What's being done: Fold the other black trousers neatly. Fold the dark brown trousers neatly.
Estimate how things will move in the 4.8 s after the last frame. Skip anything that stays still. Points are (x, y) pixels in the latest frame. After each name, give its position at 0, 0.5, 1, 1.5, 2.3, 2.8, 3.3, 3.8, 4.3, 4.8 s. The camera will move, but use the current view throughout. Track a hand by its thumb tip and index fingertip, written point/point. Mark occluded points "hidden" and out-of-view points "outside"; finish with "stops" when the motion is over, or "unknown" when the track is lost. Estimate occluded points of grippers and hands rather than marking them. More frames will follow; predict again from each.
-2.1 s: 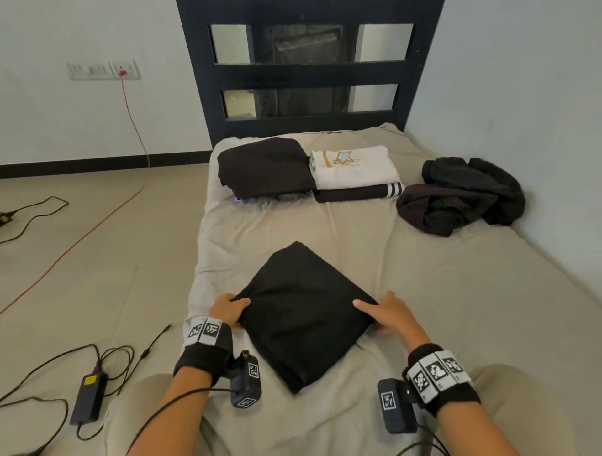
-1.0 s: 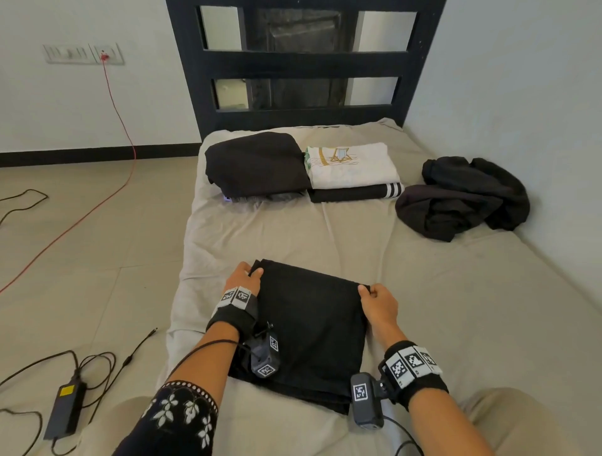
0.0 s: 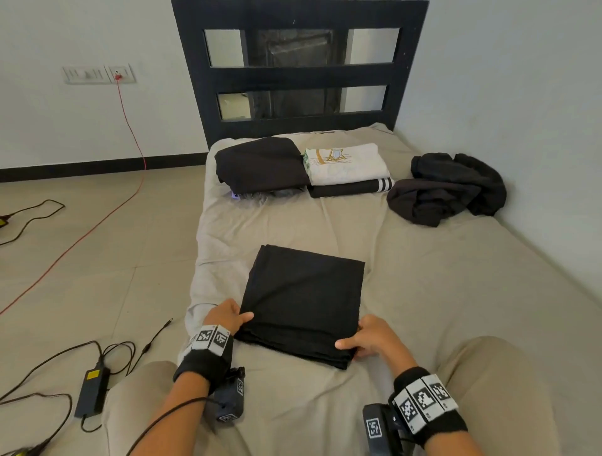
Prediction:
folded black trousers: (304, 304) (308, 302) (283, 200) (260, 165) stops
dark brown trousers: (447, 188) (447, 188) (447, 188) (447, 188) (454, 189) (443, 195) (405, 215) (357, 232) (359, 234) (354, 237)
left hand: (251, 313)/(235, 315) (275, 280)/(261, 295) (244, 191)/(240, 190) (241, 176)/(222, 162) (321, 177)/(313, 169) (368, 211)/(362, 204) (306, 231)/(309, 226) (265, 259)/(253, 248) (336, 277)/(334, 249) (313, 251)/(298, 237)
right hand: (333, 345)/(344, 337) (330, 297)/(337, 298) (308, 191)/(309, 186) (280, 171)/(294, 156) (389, 199)/(395, 187) (406, 211)/(406, 210) (328, 245)/(326, 244) (356, 256)/(364, 226) (420, 228)/(434, 218) (413, 195)/(412, 194)

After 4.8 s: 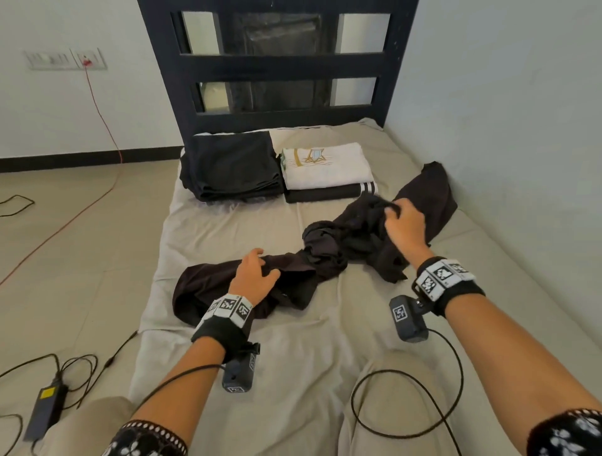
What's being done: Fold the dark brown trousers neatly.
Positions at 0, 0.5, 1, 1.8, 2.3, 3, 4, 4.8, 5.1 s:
dark brown trousers: (332, 246) (342, 246) (347, 240) (309, 93) (294, 45) (250, 116) (182, 127) (207, 159) (199, 126)
left hand: (277, 271)/(263, 253) (316, 232)/(298, 235) (313, 207)/(307, 205) outside unknown
right hand: (390, 209)/(391, 206) (409, 232)/(417, 218) (396, 238)/(403, 225) outside unknown

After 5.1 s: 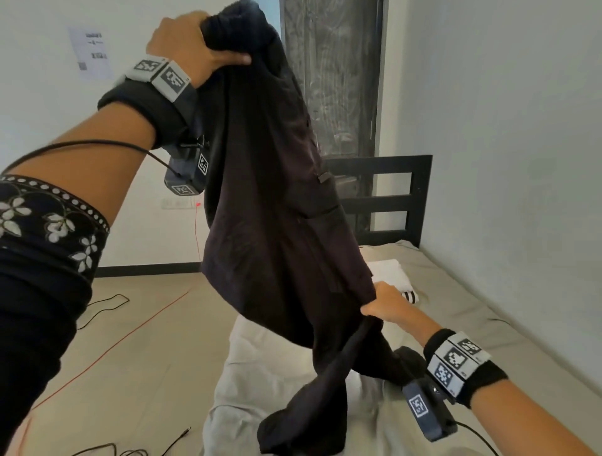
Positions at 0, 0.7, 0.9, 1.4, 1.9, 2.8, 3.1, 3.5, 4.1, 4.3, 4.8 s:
dark brown trousers: (289, 246) (312, 260) (313, 249) (341, 296) (379, 391) (381, 384) (385, 395) (393, 396) (383, 380) (383, 374) (386, 375)
left hand: (251, 53)/(218, 47) (198, 150)/(178, 152) (191, 152)/(174, 154) (221, 219)/(215, 212) (202, 383)/(230, 365) (351, 419)/(362, 399) (349, 442)/(356, 428) (455, 344)/(443, 360) (450, 336)/(448, 333) (445, 324)/(444, 319) (471, 320)/(468, 319)
right hand: (362, 311)/(362, 303) (445, 303)/(445, 293) (456, 270)/(457, 276) (496, 303)/(481, 290) (578, 428)/(555, 393) (547, 403)/(568, 414) (594, 422)/outside (564, 365)/(566, 361) (536, 376)/(548, 378) outside outside

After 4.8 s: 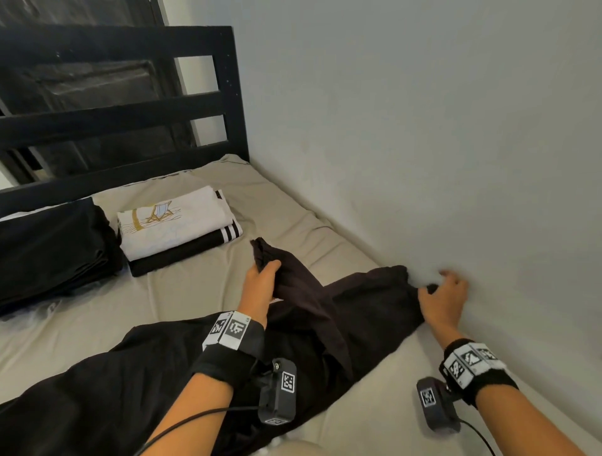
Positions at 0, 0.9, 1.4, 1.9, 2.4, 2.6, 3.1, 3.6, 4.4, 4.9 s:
dark brown trousers: (188, 371) (216, 385) (219, 383) (209, 386) (219, 382) (207, 387) (192, 392) (185, 396) (185, 395) (191, 394)
left hand: (279, 261)/(279, 258) (182, 338)/(186, 333) (161, 321)/(160, 327) (152, 327)/(146, 317) (77, 434)/(23, 421) outside outside outside outside outside
right hand: (420, 286)/(435, 274) (407, 270)/(424, 269) (435, 254)/(421, 254) (392, 274)/(398, 260) (358, 321)/(373, 292) (301, 299)/(325, 285) outside/(42, 431) outside/(66, 425) outside outside/(96, 415)

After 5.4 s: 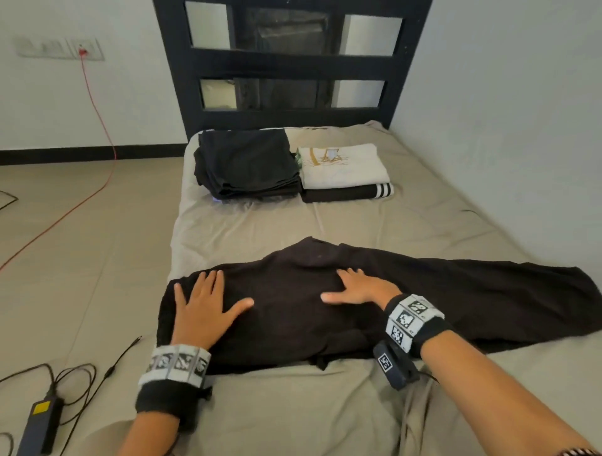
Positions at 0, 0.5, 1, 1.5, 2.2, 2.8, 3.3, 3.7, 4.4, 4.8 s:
dark brown trousers: (357, 306) (357, 306) (357, 306) (357, 306) (361, 299) (359, 297) (338, 302) (310, 306) (318, 309) (320, 306)
left hand: (254, 298)/(224, 270) (299, 325)/(271, 273) (305, 327)/(275, 272) (291, 334)/(271, 273) (293, 335)/(272, 275) (292, 334)/(271, 275) (291, 285)/(281, 276) (292, 285)/(278, 264) (331, 298)/(337, 253) (305, 324)/(302, 262)
right hand: (322, 300)/(337, 267) (430, 326)/(397, 261) (521, 330)/(487, 268) (539, 318)/(533, 268) (568, 295)/(582, 293) (557, 245)/(545, 251) (391, 222)/(414, 186) (354, 307)/(334, 284) (372, 304)/(350, 247) (428, 318)/(394, 258)

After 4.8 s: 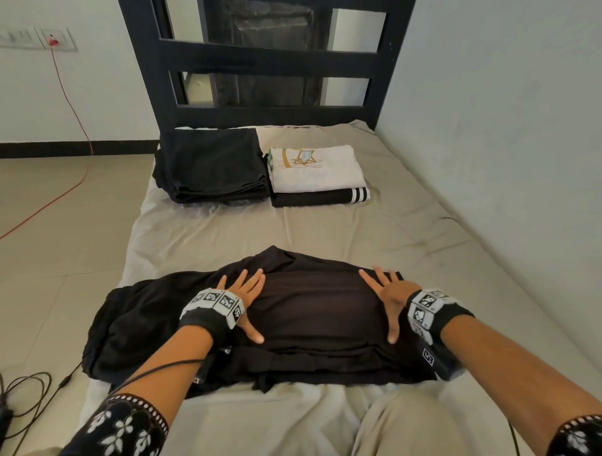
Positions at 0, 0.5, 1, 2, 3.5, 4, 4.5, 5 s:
dark brown trousers: (275, 322) (275, 322) (275, 322) (234, 319) (209, 313) (219, 321) (216, 340) (213, 342)
left hand: (258, 343)/(262, 274) (290, 323)/(293, 282) (279, 352)/(268, 281) (117, 284)/(141, 293) (109, 373)/(84, 355) (193, 277)/(190, 275) (267, 265)/(262, 258) (272, 260)/(257, 259)
right hand: (391, 338)/(362, 271) (375, 334)/(371, 282) (404, 361)/(390, 284) (242, 241)/(240, 229) (273, 383)/(249, 344) (263, 334)/(279, 323) (258, 327)/(274, 325) (253, 326)/(270, 326)

